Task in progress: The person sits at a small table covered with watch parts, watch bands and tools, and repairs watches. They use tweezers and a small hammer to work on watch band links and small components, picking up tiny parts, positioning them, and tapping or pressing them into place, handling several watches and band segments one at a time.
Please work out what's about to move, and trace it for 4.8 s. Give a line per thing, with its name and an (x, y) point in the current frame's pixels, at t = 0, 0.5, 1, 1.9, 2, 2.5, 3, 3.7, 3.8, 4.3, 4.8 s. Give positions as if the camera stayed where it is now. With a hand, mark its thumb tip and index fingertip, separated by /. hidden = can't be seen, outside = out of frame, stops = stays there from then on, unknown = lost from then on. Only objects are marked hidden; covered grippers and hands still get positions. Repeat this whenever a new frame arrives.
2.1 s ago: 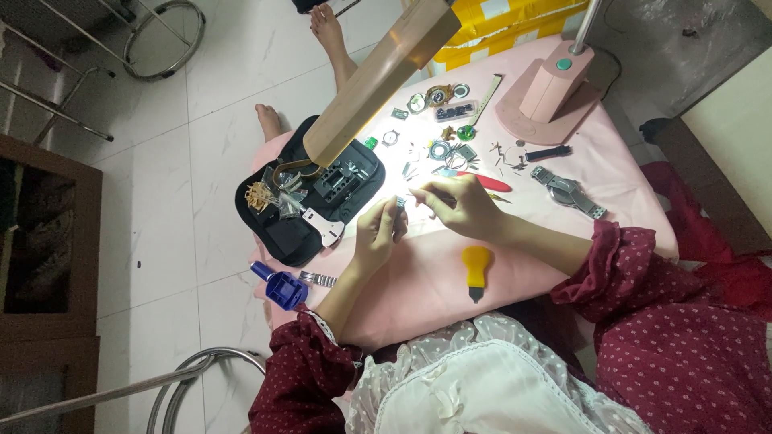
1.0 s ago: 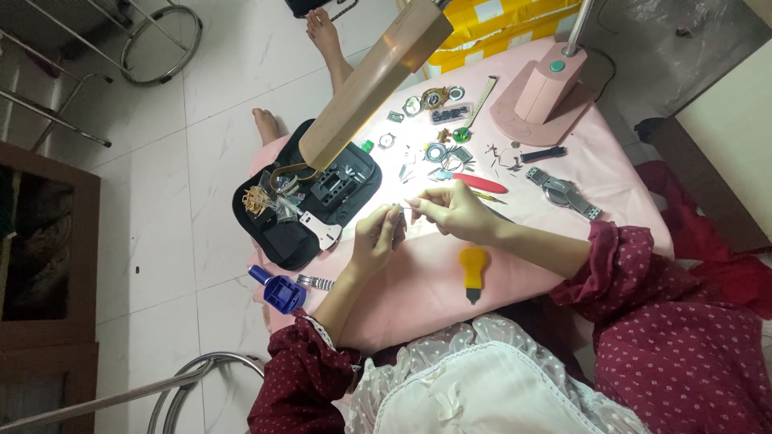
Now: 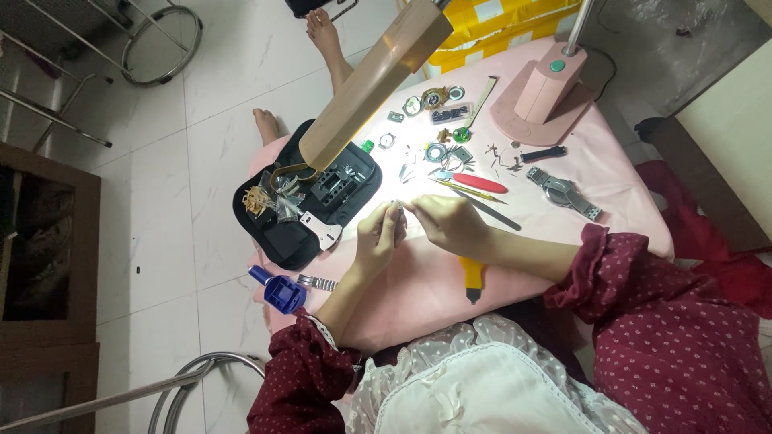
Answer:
left hand: (391, 205)/(406, 225) (394, 212)/(405, 235) (388, 206)/(407, 224) (388, 207)/(406, 222) (388, 206)/(406, 220) (389, 207)/(405, 223) (385, 204)/(403, 223) (392, 209)/(403, 233) (392, 210)/(402, 233) (387, 206)/(405, 224) (393, 215)/(401, 241)
right hand: (412, 206)/(413, 209) (415, 202)/(420, 220) (412, 206)/(416, 209) (411, 198)/(409, 210) (410, 198)/(410, 210) (410, 207)/(412, 209) (409, 208)/(411, 206) (412, 206)/(414, 216) (414, 207)/(417, 217) (410, 208)/(414, 212) (414, 211)/(421, 223)

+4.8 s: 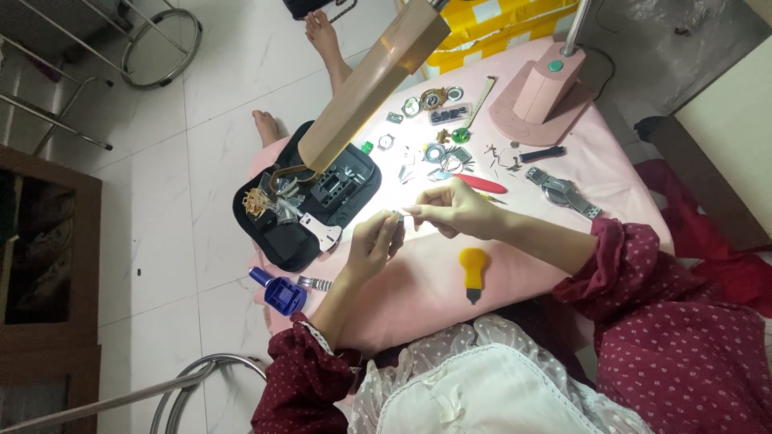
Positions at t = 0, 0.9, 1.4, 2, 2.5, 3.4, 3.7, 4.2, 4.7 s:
left hand: (393, 215)/(401, 241) (381, 211)/(398, 237) (381, 211)/(402, 235) (382, 214)/(403, 219) (380, 212)/(406, 220) (385, 211)/(406, 223) (384, 208)/(405, 221) (377, 204)/(405, 220) (377, 204)/(404, 221)
right hand: (414, 211)/(421, 223) (415, 206)/(413, 215) (416, 206)/(412, 213) (412, 209)/(405, 203) stops

